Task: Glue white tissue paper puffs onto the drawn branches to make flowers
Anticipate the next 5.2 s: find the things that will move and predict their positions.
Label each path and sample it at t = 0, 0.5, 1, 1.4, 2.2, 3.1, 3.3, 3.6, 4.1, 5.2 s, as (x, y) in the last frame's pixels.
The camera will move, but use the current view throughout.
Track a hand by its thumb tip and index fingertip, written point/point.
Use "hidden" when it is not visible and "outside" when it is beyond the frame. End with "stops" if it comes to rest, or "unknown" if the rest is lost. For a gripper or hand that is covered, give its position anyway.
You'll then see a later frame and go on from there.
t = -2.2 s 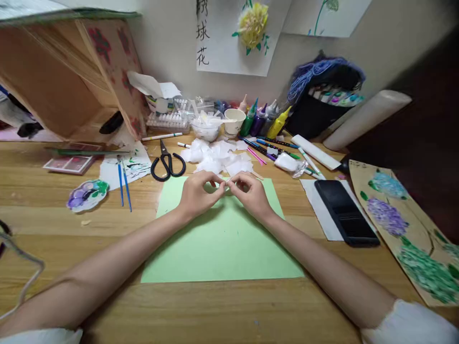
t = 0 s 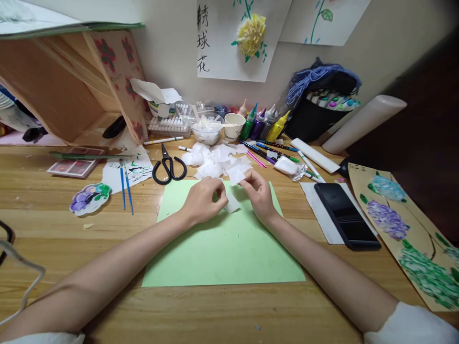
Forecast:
white tissue paper square: (237, 175) (229, 186) (230, 186) (229, 185) (227, 183) (226, 185) (226, 184) (224, 184) (226, 184) (227, 186)
left hand: (222, 194)/(221, 197) (227, 188)/(231, 188) (230, 190)/(233, 186) (229, 186)/(226, 188) (225, 185)/(226, 187) (223, 186)/(220, 188) (225, 187)/(222, 186) (223, 185)/(220, 187) (227, 187)/(227, 182) (227, 188)/(224, 185)
right hand: (241, 180)/(245, 186) (233, 183)/(232, 188) (235, 181)/(233, 187) (230, 183)/(230, 172) (232, 182)/(227, 182) (228, 186)/(222, 184) (229, 184)/(224, 182) (227, 187)/(223, 180) (229, 183)/(228, 178) (229, 182)/(228, 188)

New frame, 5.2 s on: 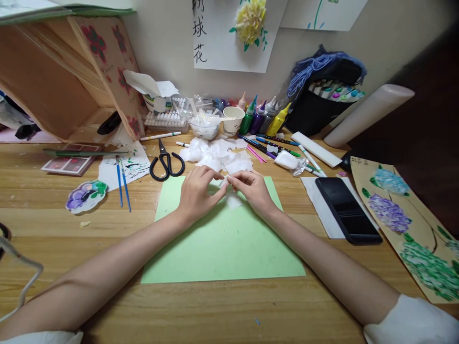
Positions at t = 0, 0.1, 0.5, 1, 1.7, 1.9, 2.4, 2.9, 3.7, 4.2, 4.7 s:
left hand: (226, 183)/(223, 180) (226, 183)/(223, 182) (222, 180)/(224, 181) (224, 180)/(224, 182) (228, 182)/(225, 186) (228, 182)/(226, 186) (228, 182)/(225, 188) stops
right hand: (228, 177)/(227, 184) (227, 178)/(225, 184) (227, 179)/(226, 179) (226, 179)/(227, 172) (231, 178)/(232, 179) (231, 178)/(232, 179) (231, 178)/(231, 179) (231, 178)/(231, 179) (232, 178)/(232, 179) (232, 177)/(232, 178) (231, 177)/(235, 171)

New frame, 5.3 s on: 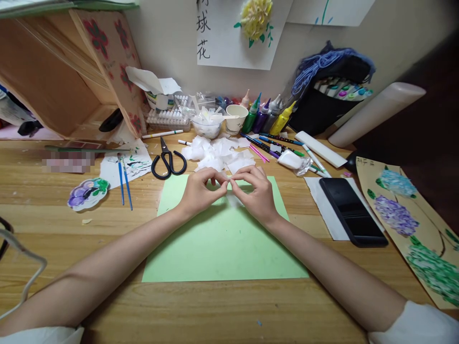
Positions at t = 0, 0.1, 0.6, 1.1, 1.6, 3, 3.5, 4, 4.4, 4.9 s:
white tissue paper square: (235, 200) (235, 200) (235, 200) (235, 200) (235, 200) (235, 200) (233, 200) (230, 183) stops
left hand: (226, 183)/(226, 185) (226, 184)/(225, 186) (224, 179)/(221, 185) (232, 180)/(221, 187) (228, 179)/(221, 192) (209, 166)/(206, 170) (204, 169)/(207, 164) (226, 184)/(225, 188) (229, 190)/(226, 192) (228, 189)/(227, 192)
right hand: (232, 182)/(229, 181) (236, 180)/(233, 182) (240, 175)/(242, 182) (239, 173)/(239, 179) (233, 176)/(242, 188) (236, 170)/(237, 169) (239, 202)/(236, 197) (233, 182)/(234, 182) stops

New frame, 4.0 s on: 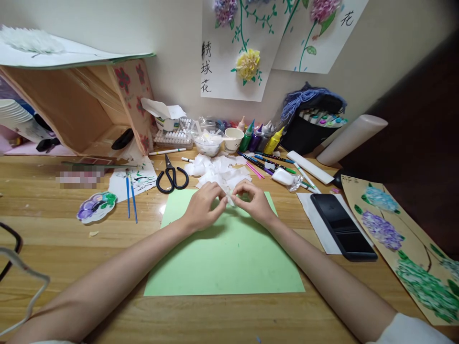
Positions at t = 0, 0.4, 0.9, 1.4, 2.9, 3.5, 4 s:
white tissue paper square: (229, 198) (232, 199) (232, 198) (232, 199) (228, 197) (231, 192) (235, 184)
left hand: (226, 199)/(225, 203) (228, 204)/(225, 206) (227, 204)/(227, 206) (227, 203)/(225, 207) (221, 200)/(219, 205) (214, 195)/(212, 201) (209, 186)/(207, 186)
right hand: (232, 197)/(233, 197) (232, 195)/(235, 197) (233, 194)/(235, 196) (232, 194)/(235, 196) (234, 197)/(233, 200) (243, 187)/(243, 192) (244, 181)/(248, 172)

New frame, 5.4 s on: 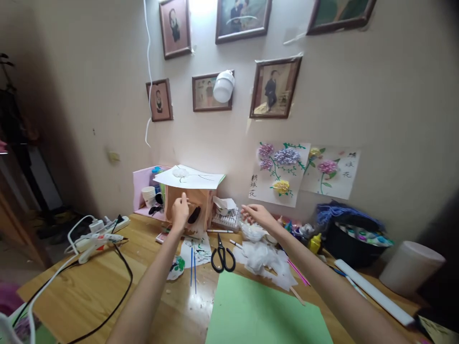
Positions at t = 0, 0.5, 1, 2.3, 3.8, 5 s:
white sheet with drawn branches and tissue flower: (191, 178) (191, 178) (192, 178) (296, 334) (270, 306) (270, 306)
left hand: (184, 193)/(190, 201) (164, 181)/(160, 181) unknown
right hand: (241, 206)/(242, 215) (212, 186)/(216, 190) (220, 185)/(222, 183) outside (291, 281)/(286, 280) (290, 260)/(291, 262)

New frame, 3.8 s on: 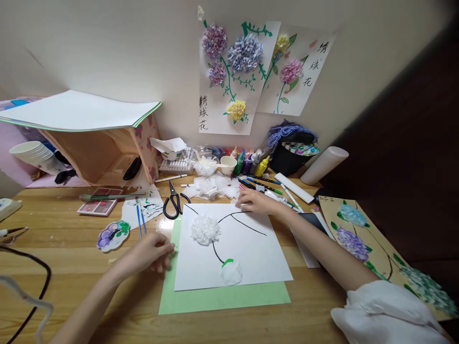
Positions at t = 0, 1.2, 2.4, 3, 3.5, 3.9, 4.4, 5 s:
wooden craft stick: hidden hidden (232, 205) (235, 227) (233, 245) (243, 238) (243, 224) (227, 218)
white tissue paper square: hidden (212, 193) (204, 189) (219, 246) (213, 249) (216, 253) (212, 242) (208, 233)
left hand: (180, 244)/(170, 256) (208, 200)/(207, 195) (203, 184)/(206, 183) (216, 245)/(215, 243) (210, 251)/(210, 251) (215, 251)/(215, 251) (207, 241)/(207, 242) (203, 233)/(202, 234)
right hand: (240, 207)/(236, 207) (240, 189)/(240, 190) (241, 213)/(236, 215) (235, 230)/(234, 223) (259, 238)/(250, 242) (265, 225)/(259, 230) (255, 222)/(251, 223) (230, 278)/(212, 267)

